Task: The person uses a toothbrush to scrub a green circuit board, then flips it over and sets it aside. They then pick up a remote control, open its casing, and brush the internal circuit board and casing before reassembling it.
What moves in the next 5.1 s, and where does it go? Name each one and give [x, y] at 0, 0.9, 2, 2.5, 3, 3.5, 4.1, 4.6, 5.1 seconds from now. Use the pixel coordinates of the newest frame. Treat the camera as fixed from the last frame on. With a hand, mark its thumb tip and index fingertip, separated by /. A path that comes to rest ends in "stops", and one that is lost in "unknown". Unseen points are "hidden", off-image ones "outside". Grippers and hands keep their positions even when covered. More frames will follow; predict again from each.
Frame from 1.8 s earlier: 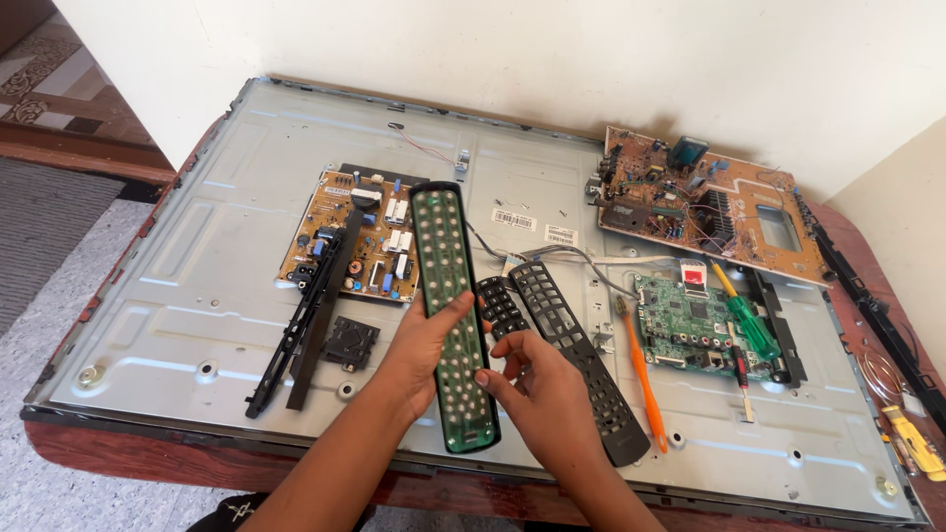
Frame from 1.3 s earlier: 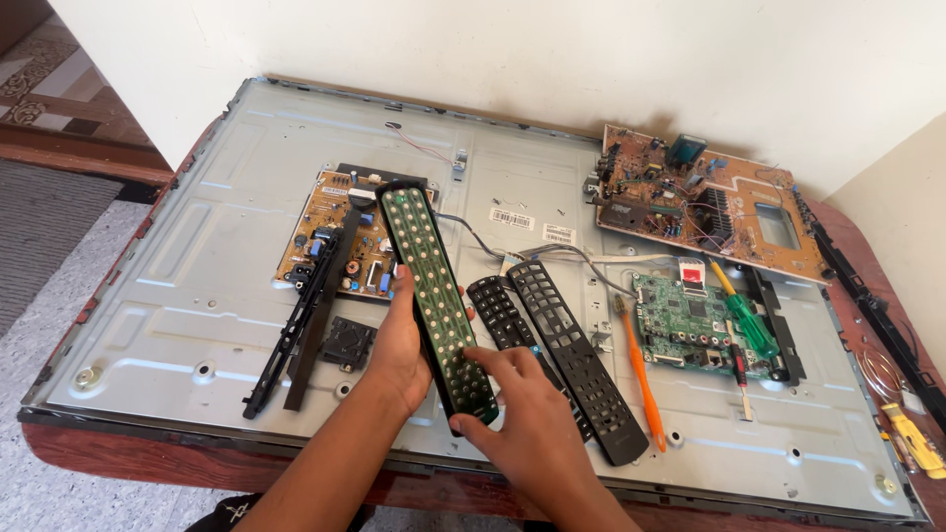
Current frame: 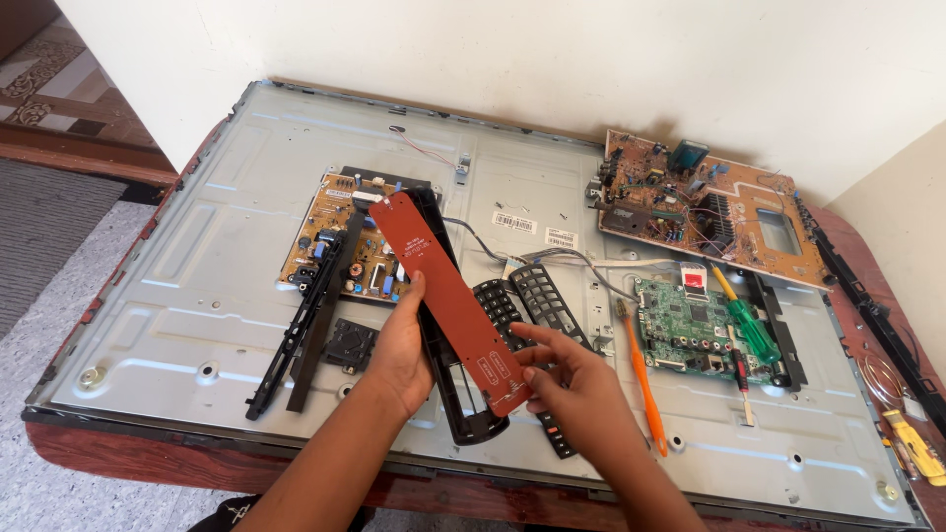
long green remote circuit board: [449, 301] [452, 283] [448, 303] [442, 303] [456, 283] [440, 299] [465, 325] [464, 349] [469, 354]
black remote back casing: [442, 340] [444, 317] [444, 324] [427, 322] [433, 314] [432, 317] [462, 328] [464, 352] [469, 357]
left hand: [416, 273]/[455, 285] [428, 281]/[450, 289] [428, 281]/[446, 291] [414, 277]/[427, 276] [414, 277]/[413, 275] [419, 278]/[431, 276] [458, 301]/[473, 298] [488, 318]/[483, 321] [473, 303]/[488, 321]
right hand: [525, 375]/[515, 329] [503, 380]/[497, 332] [486, 404]/[484, 360] [474, 407]/[468, 363] [488, 423]/[485, 348] [469, 426]/[464, 356] [488, 375]/[505, 317] [549, 362]/[554, 310] [642, 402]/[653, 363]

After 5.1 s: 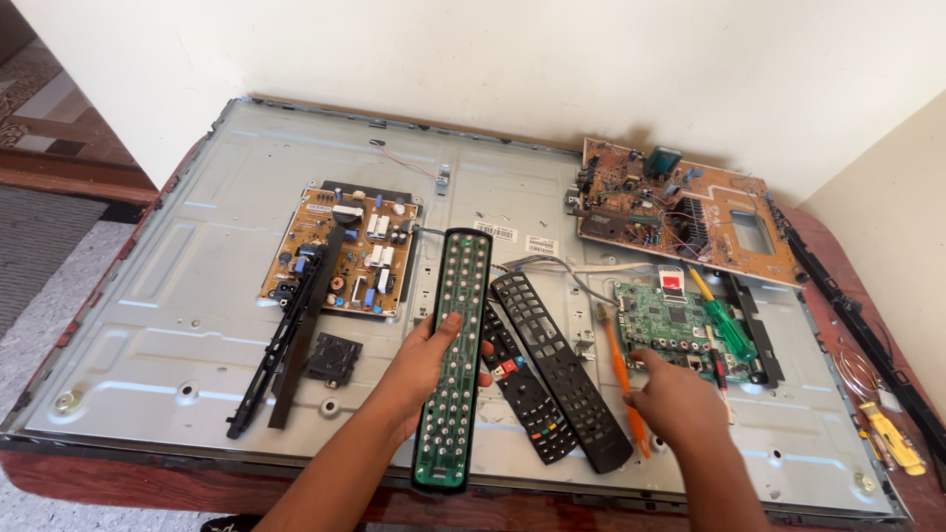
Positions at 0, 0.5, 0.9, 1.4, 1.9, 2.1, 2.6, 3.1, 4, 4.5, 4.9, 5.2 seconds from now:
long green remote circuit board: [454, 359] [456, 358] [469, 372] [470, 377] [464, 376] [458, 371] [452, 362] [455, 357] [453, 346] [456, 353] [465, 364] [458, 349]
black remote back casing: [454, 362] [456, 361] [469, 375] [470, 380] [464, 379] [458, 374] [452, 365] [455, 360] [453, 349] [456, 356] [465, 367] [458, 352]
orange toothbrush: [622, 377] [631, 335] [532, 325] [582, 303] [564, 312] [524, 333] [525, 344] [515, 354] [519, 364] [505, 385] [532, 333] [536, 340]
left hand: [456, 309]/[472, 326] [462, 310]/[479, 328] [482, 325]/[496, 339] [487, 327]/[501, 332] [480, 324]/[495, 330] [471, 317]/[485, 325] [460, 308]/[477, 314] [438, 304]/[472, 321] [411, 286]/[470, 310] [420, 293]/[475, 317] [436, 294]/[495, 334] [426, 291]/[484, 320]
right hand: [626, 401]/[635, 362] [646, 357]/[638, 328] [583, 353]/[552, 321] [612, 333]/[596, 305] [599, 339]/[569, 304] [575, 358]/[543, 325] [578, 362]/[541, 335] [543, 383]/[527, 345] [545, 375]/[537, 352] [539, 397]/[520, 374] [554, 357]/[547, 336] [563, 366]/[554, 344]

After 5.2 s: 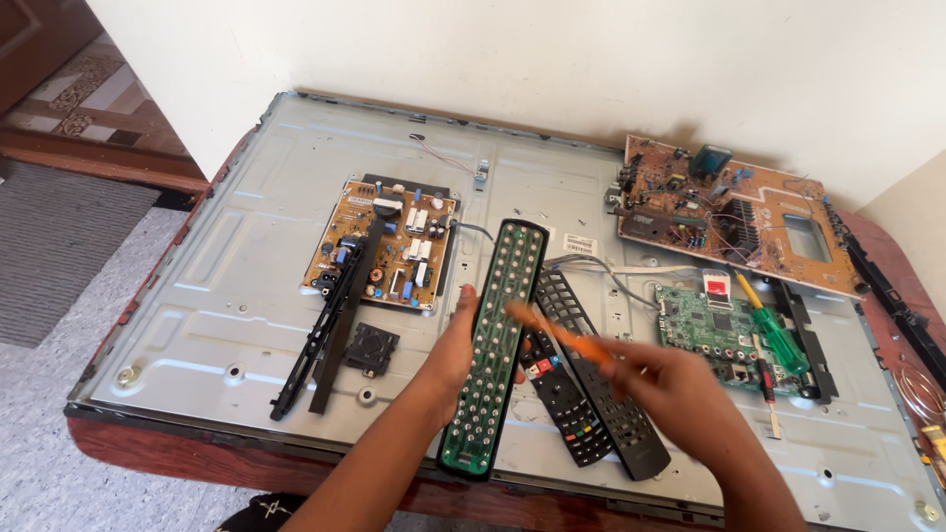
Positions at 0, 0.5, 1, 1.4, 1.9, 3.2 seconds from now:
long green remote circuit board: [495, 347] [485, 341] [487, 338] [485, 338] [484, 338] [466, 327]
black remote back casing: [495, 350] [485, 344] [487, 341] [485, 341] [484, 340] [466, 330]
orange toothbrush: [575, 341] [551, 387] [540, 398] [540, 418] [538, 385] [532, 437]
left hand: [465, 288]/[521, 319] [465, 292]/[502, 315] [467, 292]/[508, 321] [466, 292]/[506, 312] [462, 295]/[500, 317] [442, 283]/[484, 302]
right hand: [602, 369]/[592, 346] [580, 406]/[558, 376] [572, 417]/[547, 387] [569, 434]/[542, 411] [564, 408]/[545, 384] [571, 448]/[546, 423]

